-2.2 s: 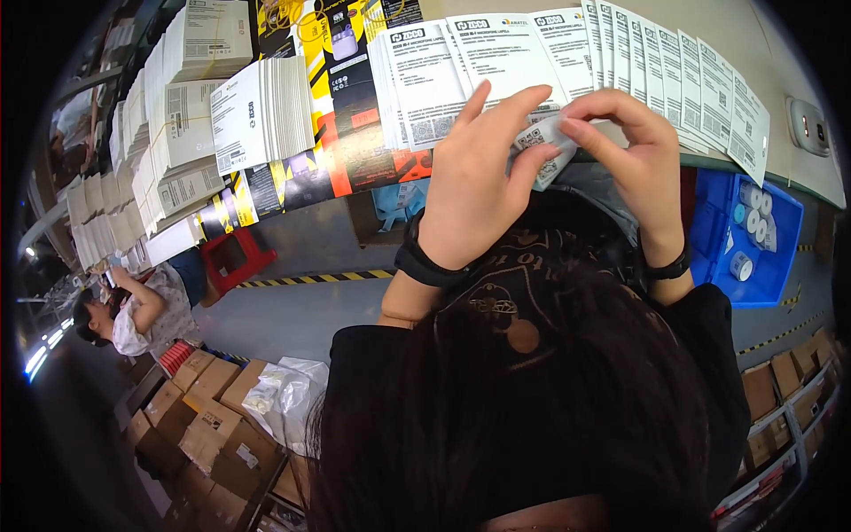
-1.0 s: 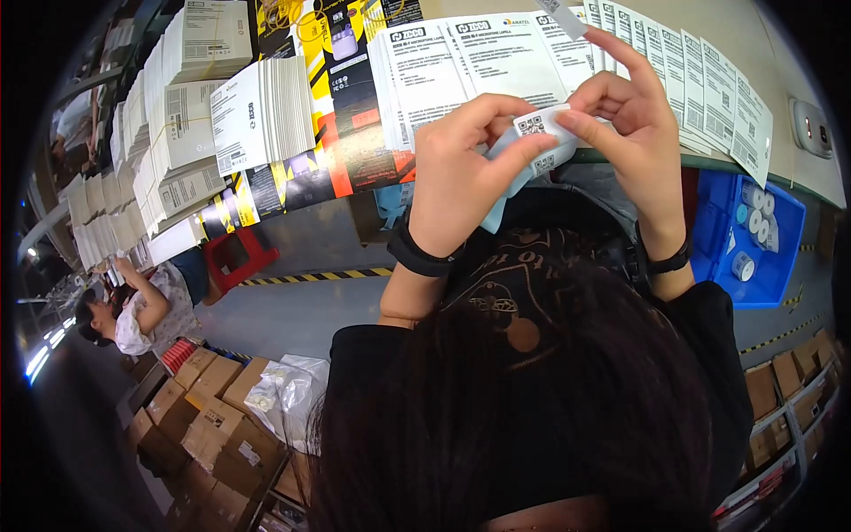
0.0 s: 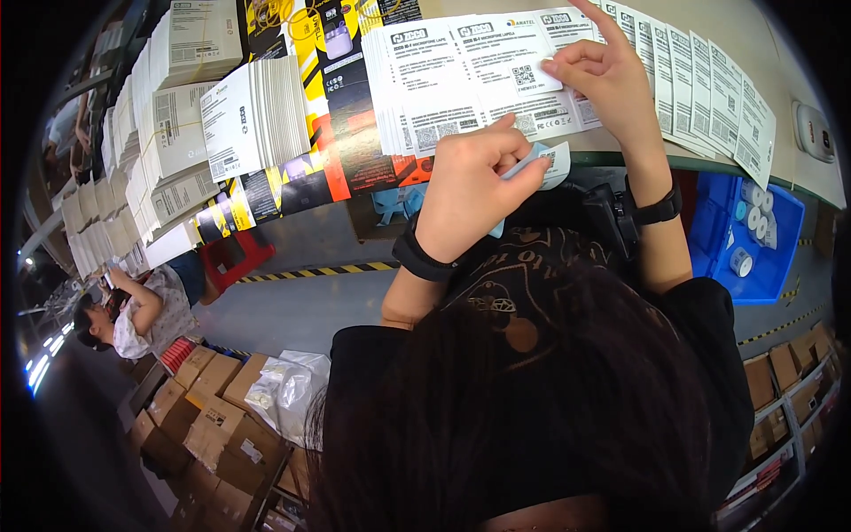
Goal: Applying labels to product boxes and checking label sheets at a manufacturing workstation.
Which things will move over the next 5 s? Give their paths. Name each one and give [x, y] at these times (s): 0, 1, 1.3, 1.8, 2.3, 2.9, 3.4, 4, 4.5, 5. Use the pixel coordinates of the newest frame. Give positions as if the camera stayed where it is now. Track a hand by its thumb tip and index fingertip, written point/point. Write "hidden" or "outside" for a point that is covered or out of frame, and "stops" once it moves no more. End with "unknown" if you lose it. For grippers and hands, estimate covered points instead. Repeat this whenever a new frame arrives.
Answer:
blue backing strip of QR labels: [543, 164] [549, 171] [548, 175] [535, 179] [527, 176] [529, 172] [531, 171] [532, 172] [534, 173] [508, 177]
white QR code sticker: hidden hidden hidden [495, 21] [436, 43] [538, 47] [526, 76] [525, 75] [523, 76] [547, 73]
white printed product card: [513, 73] [513, 73] [513, 73] [513, 80] [564, 29] [564, 29] [564, 29] [564, 29] [564, 29] hidden
white printed product card: hidden hidden hidden [433, 82] [506, 49] [505, 77] [505, 77] [505, 77] [505, 77] [542, 44]
left hand: [539, 158]/[518, 168] [545, 164]/[526, 172] [542, 173]/[522, 183] [531, 177]/[510, 185] [527, 169]/[510, 175] [527, 167]/[510, 177] [527, 169]/[511, 179] [526, 170]/[510, 180] [529, 171]/[508, 182] [501, 172]/[479, 182]
right hand: [566, 84]/outside [563, 58]/[566, 2] [566, 59]/[579, 5] [525, 117]/[499, 62] [502, 118]/[468, 66] [571, 68]/[569, 40] [545, 66]/[545, 62] [544, 67]/[544, 62] [550, 55]/[567, 37] [513, 121]/[480, 72]

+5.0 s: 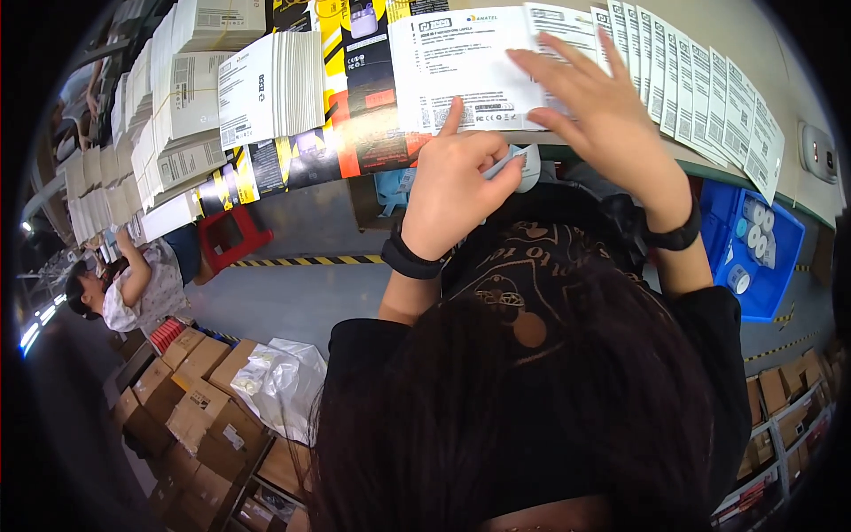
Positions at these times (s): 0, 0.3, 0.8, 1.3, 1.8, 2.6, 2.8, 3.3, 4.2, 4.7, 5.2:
blue backing strip of QR labels: [520, 165] [508, 141] [521, 142] [510, 139] [494, 168] [494, 149] [496, 153] [504, 161] [506, 162] [509, 159] [514, 159]
white QR code sticker: [565, 68] [585, 65] hidden hidden hidden hidden hidden hidden hidden hidden hidden
white QR code sticker: hidden [533, 124] [533, 118] [524, 30] [518, 21] hidden hidden hidden hidden hidden hidden
white QR code sticker: hidden hidden hidden [532, 123] [510, 119] [494, 70] [475, 65] stops
left hand: [514, 159]/[492, 167] [519, 143]/[502, 141] [534, 148]/[519, 117] [528, 124]/[518, 109] [504, 122]/[491, 132] [493, 133]/[478, 126] [502, 145]/[478, 148] [514, 154]/[493, 154] [517, 153]/[494, 152] [521, 151]/[496, 151] [525, 151]/[501, 152]
right hand: [529, 111]/[502, 61] [546, 128]/[532, 98] [559, 106]/[554, 86] [551, 129]/[551, 52] [537, 110]/[542, 31] [513, 54]/outside [551, 75]/outside [513, 70]/[525, 14] [503, 67]/[514, 12] [484, 81]/[506, 0] [512, 73]/[521, 15]

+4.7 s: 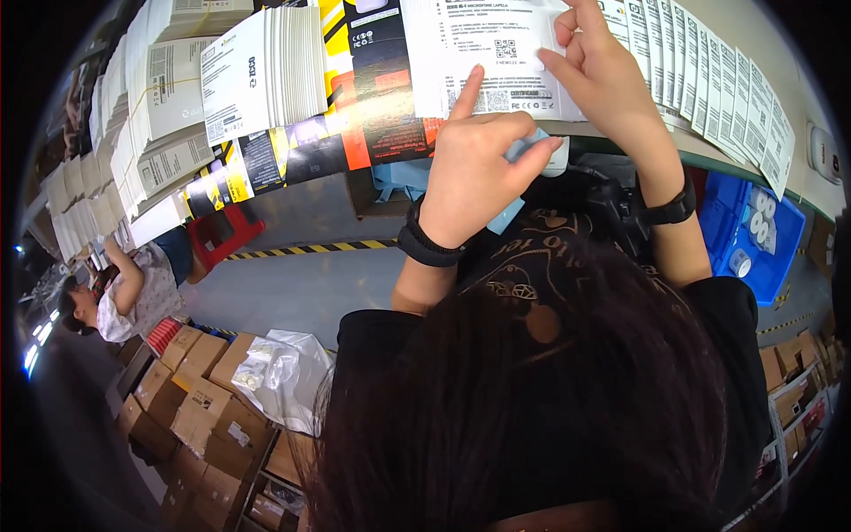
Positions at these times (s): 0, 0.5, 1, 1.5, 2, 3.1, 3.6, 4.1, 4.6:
blue backing strip of QR labels: [540, 150] [543, 148] [536, 160] [525, 168] [534, 169] stops
white QR code sticker: hidden hidden hidden [422, 21] [525, 4] [500, 54] stops
white printed product card: hidden hidden hidden [506, 23] [485, 52] stops
left hand: [554, 141]/[526, 141] [557, 142]/[530, 141] [547, 152]/[520, 152] [537, 158]/[516, 155] [541, 160]/[518, 163] [541, 162]/[518, 167] [539, 160]/[517, 166] [539, 160]/[517, 165] [536, 154]/[515, 157]
right hand: [520, 64]/outside [541, 56]/outside [535, 47]/[553, 2] [492, 105]/[450, 37] [571, 63]/[561, 23] [514, 47]/[520, 46] [513, 46]/[520, 48] [514, 47]/[521, 49] [501, 58]/[537, 55]

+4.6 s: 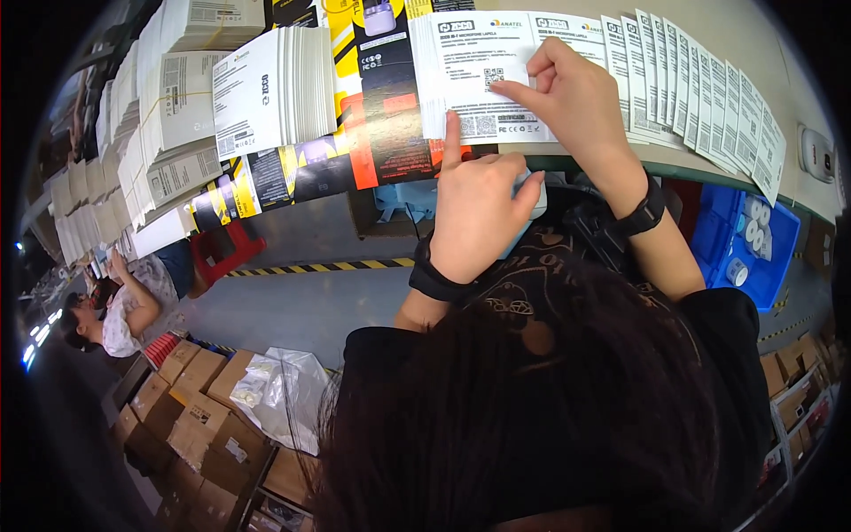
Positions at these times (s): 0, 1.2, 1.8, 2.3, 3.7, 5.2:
blue backing strip of QR labels: [532, 194] [502, 187] [472, 183] [579, 235] stops
white QR code sticker: [497, 78] hidden hidden [593, 74] [665, 93] hidden
white printed product card: [484, 74] [487, 55] [543, 24] [582, 65] [672, 91] hidden
left hand: [537, 175]/[516, 178] [507, 171]/[487, 180] [454, 147]/[463, 152] [550, 43]/[557, 51] [677, 89]/[649, 48] [684, 107]/[655, 41]
right hand: [503, 82]/[537, 79] [511, 153]/[470, 110] [509, 129]/[494, 103] [739, 126]/[741, 99] [775, 168]/[756, 120] [689, 110]/[710, 78]

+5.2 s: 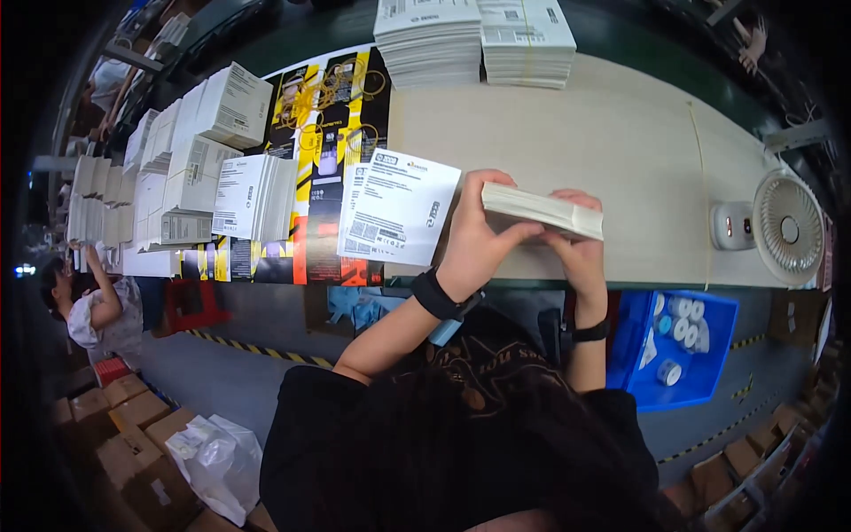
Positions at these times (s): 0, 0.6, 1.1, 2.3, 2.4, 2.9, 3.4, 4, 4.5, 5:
blue backing strip of QR labels: [448, 327] [448, 327] [448, 327] [449, 297] [455, 294] [447, 299] [496, 236] [502, 231] [434, 257] [545, 265]
white QR code sticker: hidden [606, 118] [616, 57] hidden hidden hidden hidden hidden hidden hidden
white printed product card: hidden [610, 113] [616, 59] hidden hidden hidden hidden hidden hidden hidden
batch of white printed cards: [543, 211] [607, 115] [616, 64] [601, 83] stops
small pile of white printed cards: [398, 209] [398, 209] [398, 209] [398, 209] [398, 209] [398, 209] [393, 207] [436, 203] [398, 208] [382, 225]
white printed product card: [406, 206] [406, 206] [406, 206] [406, 206] [406, 206] [406, 206] [413, 197] [452, 199] [411, 203] [472, 224]
left hand: [533, 227]/[504, 176] [502, 254]/[504, 213] [472, 266]/[482, 249] [444, 289]/[434, 269] [449, 310]/[444, 292] [442, 314]/[438, 286] [346, 212]/[327, 191] [417, 232]/[380, 184] [379, 214]/[353, 186] [467, 273]/[431, 212]
right hand: [539, 228]/[566, 195] [629, 99]/[625, 90] [627, 49]/[619, 56] [511, 328]/[508, 299] [498, 308]/[501, 276] [458, 333]/[458, 314] [539, 241]/[526, 243] [519, 230]/[501, 229] [449, 247]/[432, 254] [566, 258]/[552, 249]

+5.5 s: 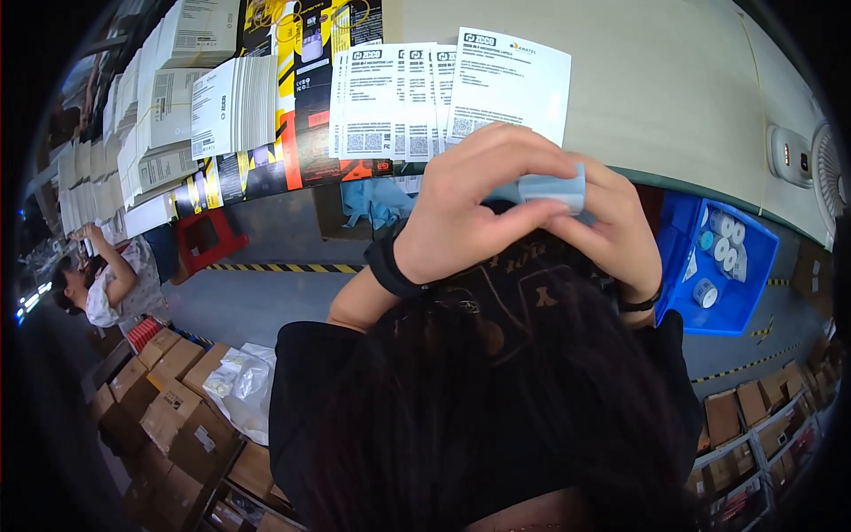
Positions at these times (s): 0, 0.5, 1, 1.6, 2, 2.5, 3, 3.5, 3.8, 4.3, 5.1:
blue backing strip of QR labels: [552, 189] [531, 195] [523, 180] [522, 193] [538, 209] [534, 202] [535, 203] [523, 214] [501, 205] [479, 179] [496, 175]
white QR code sticker: hidden [542, 178] [528, 166] [573, 106] [542, 100] [526, 97] [524, 96] [524, 94] [524, 94] [524, 94] hidden
white QR code sticker: hidden hidden hidden hidden hidden hidden hidden hidden [516, 207] [514, 174] [518, 154]
white printed product card: [511, 88] [511, 88] [511, 88] [510, 95] [521, 100] [518, 102] [518, 102] [518, 102] [532, 90] [577, 97] [577, 97]
left hand: [546, 215]/[562, 161] [526, 176]/[528, 138] [543, 191]/[531, 169] [505, 201]/[491, 195] [526, 218]/[512, 212] [527, 207]/[509, 204] [527, 208]/[509, 205] [513, 221]/[496, 216] [498, 215]/[480, 213] [498, 192]/[494, 172] [530, 182]/[518, 134]
right hand: [543, 221]/[542, 192] [554, 191]/[561, 165] [554, 159]/[554, 151] [602, 104]/[595, 97] [564, 96]/[561, 92] [547, 94]/[549, 89] [532, 95]/[548, 92] [534, 85]/[553, 63] [488, 143]/[460, 102] [536, 191]/[527, 168] [550, 144]/[546, 130]

